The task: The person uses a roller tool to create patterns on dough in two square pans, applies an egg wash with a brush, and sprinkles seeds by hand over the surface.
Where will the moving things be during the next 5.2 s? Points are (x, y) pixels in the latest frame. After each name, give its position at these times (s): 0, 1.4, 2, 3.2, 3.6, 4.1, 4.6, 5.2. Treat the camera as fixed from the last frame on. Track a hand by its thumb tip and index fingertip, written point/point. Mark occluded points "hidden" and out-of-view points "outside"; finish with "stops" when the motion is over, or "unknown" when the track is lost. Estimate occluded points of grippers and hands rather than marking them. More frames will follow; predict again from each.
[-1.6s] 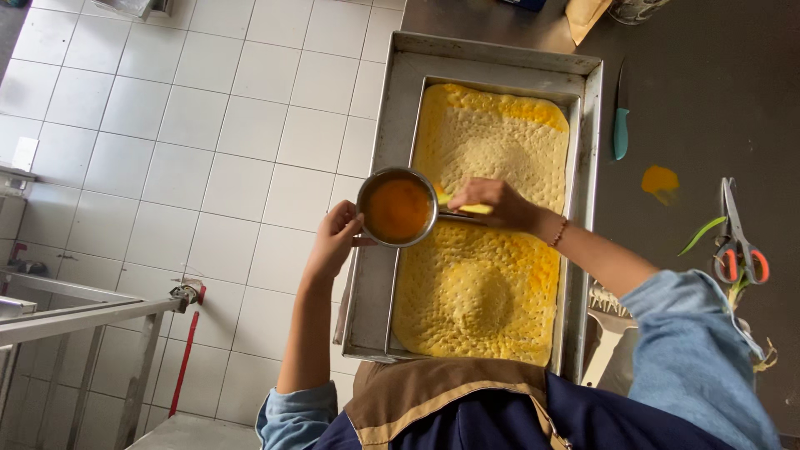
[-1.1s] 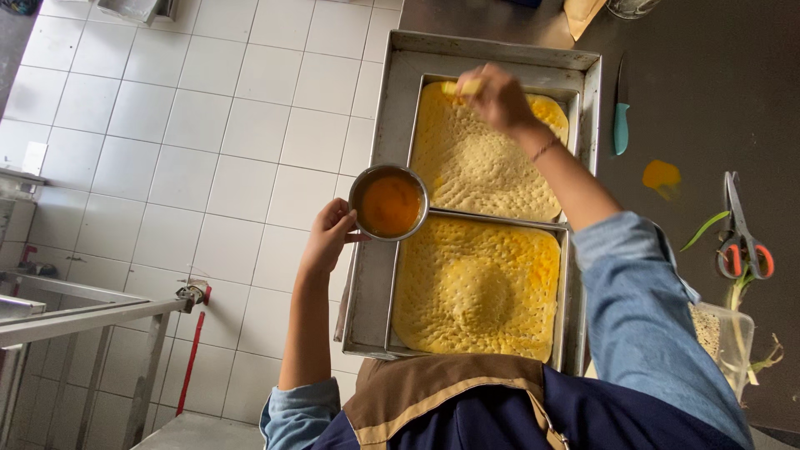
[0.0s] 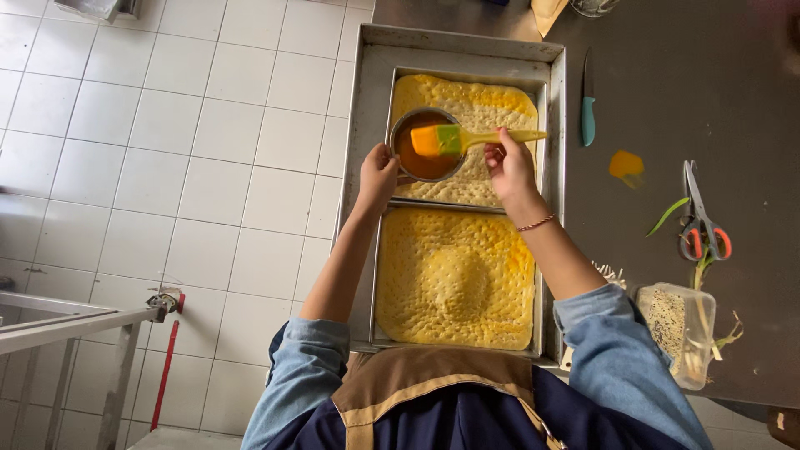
small steel bowl of egg wash: (428, 145) (367, 152) (398, 152) (415, 159) (408, 163) (391, 160) (377, 163) (384, 162)
yellow pastry brush: (478, 139) (443, 144) (548, 129) (548, 101) (537, 173) (469, 176) (550, 74) (534, 100)
left hand: (398, 154)/(396, 158) (334, 159)/(335, 167) (365, 160)/(367, 163) (384, 168)/(383, 173) (374, 173)/(374, 177) (358, 172)/(361, 177) (343, 174)/(346, 179) (350, 172)/(352, 179)
right hand: (504, 125)/(491, 125) (441, 140)/(441, 143) (545, 132)/(542, 125) (544, 101)/(542, 103) (536, 178)/(536, 174) (463, 181)/(461, 179) (549, 61)/(551, 75) (543, 84)/(542, 87)

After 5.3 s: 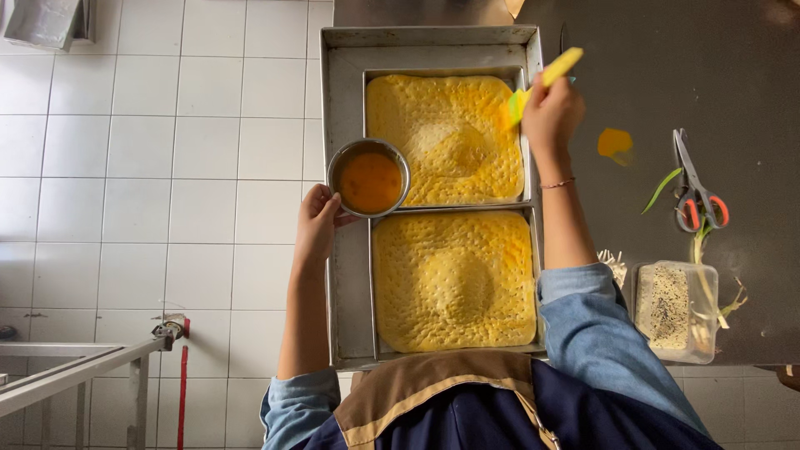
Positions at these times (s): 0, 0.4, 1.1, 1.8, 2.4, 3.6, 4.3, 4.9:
small steel bowl of egg wash: (369, 177) (365, 177) (364, 180) (345, 176) (334, 176) (583, 160) (591, 159) (591, 159)
yellow pastry brush: (539, 86) (429, 93) (442, 115) (435, 117) (435, 172) (634, 167) stops
clear plastic tub of sesame seeds: (676, 311) (676, 311) (676, 311) (676, 311) (676, 311) (676, 311) (667, 294) (653, 264)
left hand: (335, 191)/(338, 198) (332, 192)/(334, 199) (331, 195)/(334, 202) (311, 194)/(314, 199) (302, 193)/(305, 200) (544, 165)/(542, 167) (339, 211)/(336, 206) (341, 228)/(342, 223)
right hand: (538, 75)/(537, 85) (430, 82)/(433, 92) (443, 114)/(440, 115) (435, 110)/(432, 113) (435, 174)/(431, 173) (629, 165)/(621, 165) (681, 258)/(695, 257) (646, 241)/(648, 240)

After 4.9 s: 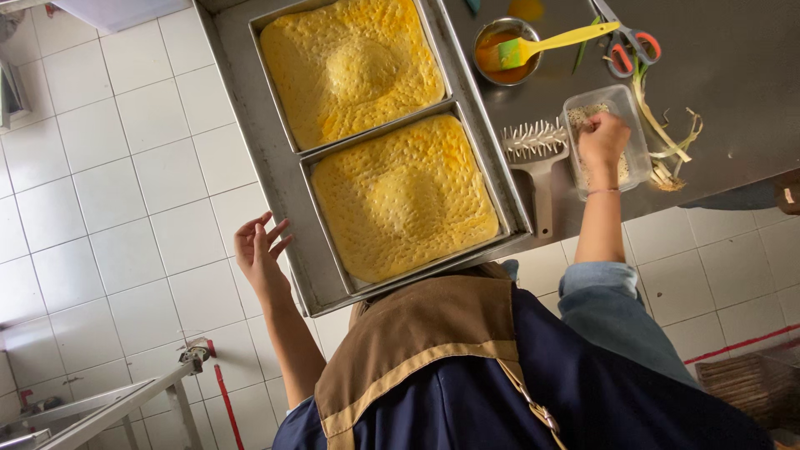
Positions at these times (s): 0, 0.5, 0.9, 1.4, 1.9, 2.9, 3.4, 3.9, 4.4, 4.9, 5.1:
left hand: (258, 227)/(259, 221) (252, 219)/(254, 214) (238, 229)/(244, 224) (237, 229)/(242, 223) (246, 220)/(252, 214) (267, 205)/(272, 200) (276, 197)/(282, 193) (270, 202)/(274, 197) (255, 215)/(260, 210) stops
right hand: (587, 123)/(589, 121) (433, 172)/(436, 177) (316, 192)/(321, 194) (370, 215)/(376, 224) (371, 152)/(364, 156) (468, 143)/(472, 158) (579, 108)/(588, 104) (582, 104)/(581, 104) (394, 188)/(398, 190) (333, 155)/(346, 168) (312, 155)/(321, 168)

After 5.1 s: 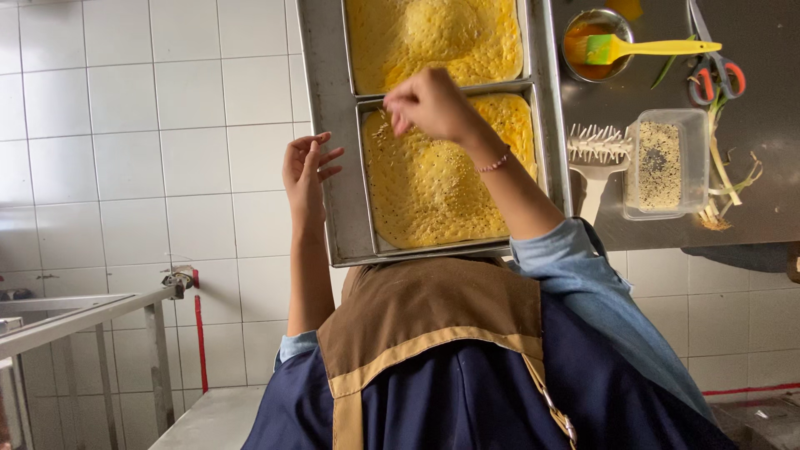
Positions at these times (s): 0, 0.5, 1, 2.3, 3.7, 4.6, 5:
left hand: (314, 143)/(318, 140) (318, 140)/(323, 137) (328, 138)/(333, 135) (349, 137)/(355, 132) (298, 165)/(304, 160) (307, 161)/(314, 156) (309, 161)/(316, 157)
right hand: (393, 96)/(396, 113) (455, 151)/(454, 160) (455, 129)/(454, 125) (655, 160)/(657, 149) (375, 0)/(377, 6) outside/(422, 2) outside

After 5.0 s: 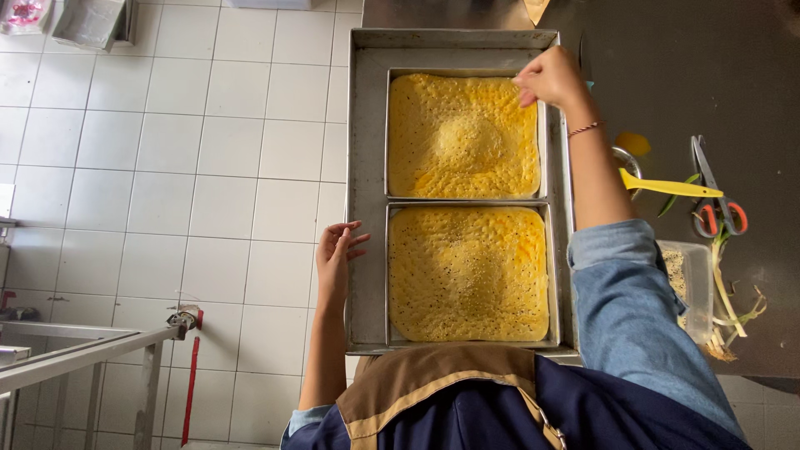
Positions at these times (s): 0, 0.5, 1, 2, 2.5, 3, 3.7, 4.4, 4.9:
brown paper pouch of seeds: (535, 10) (535, 10) (535, 10) (535, 10) (535, 10) (436, 107) (301, 238) (365, 252) (372, 259)
left hand: (346, 230)/(352, 227) (350, 228)/(356, 225) (351, 228)/(359, 224) (347, 235)/(354, 231) (341, 228)/(348, 223) (402, 119)/(440, 121) (292, 223)/(300, 235) (335, 265)/(339, 279) (350, 273)/(354, 287)
right hand: (520, 81)/(519, 90) (441, 139)/(440, 143) (542, 79)/(536, 80) (516, 30)/(520, 23) unknown

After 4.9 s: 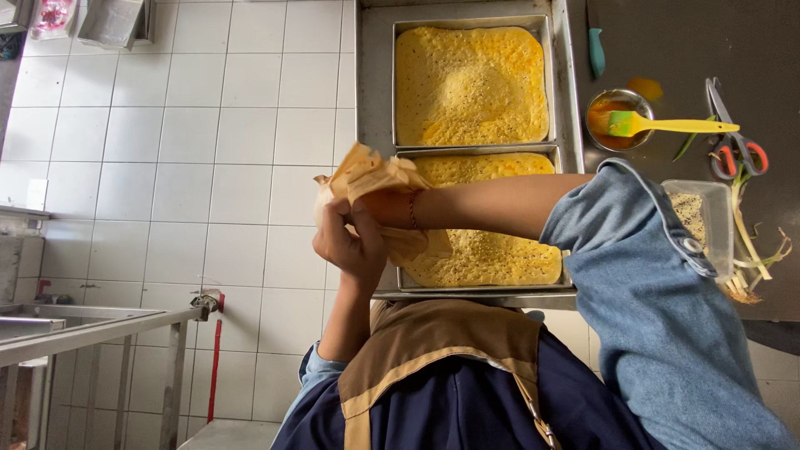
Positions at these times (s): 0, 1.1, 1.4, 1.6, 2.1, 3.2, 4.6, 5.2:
brown paper pouch of seeds: (375, 194) (236, 110) (244, 119) (254, 122) (256, 124) (266, 121) (284, 131) (291, 133)
left hand: (351, 198)/(356, 213) (190, 115)/(207, 127) (198, 130)/(217, 144) (208, 130)/(225, 144) (208, 132)/(226, 148) (219, 127)/(235, 143) (236, 132)/(251, 148) (241, 133)/(256, 151)
right hand: (346, 217)/(344, 217) outside (462, 15)/(462, 19) outside (474, 4)/(475, 10) outside (445, 157)/(447, 167) (497, 171)/(509, 183)

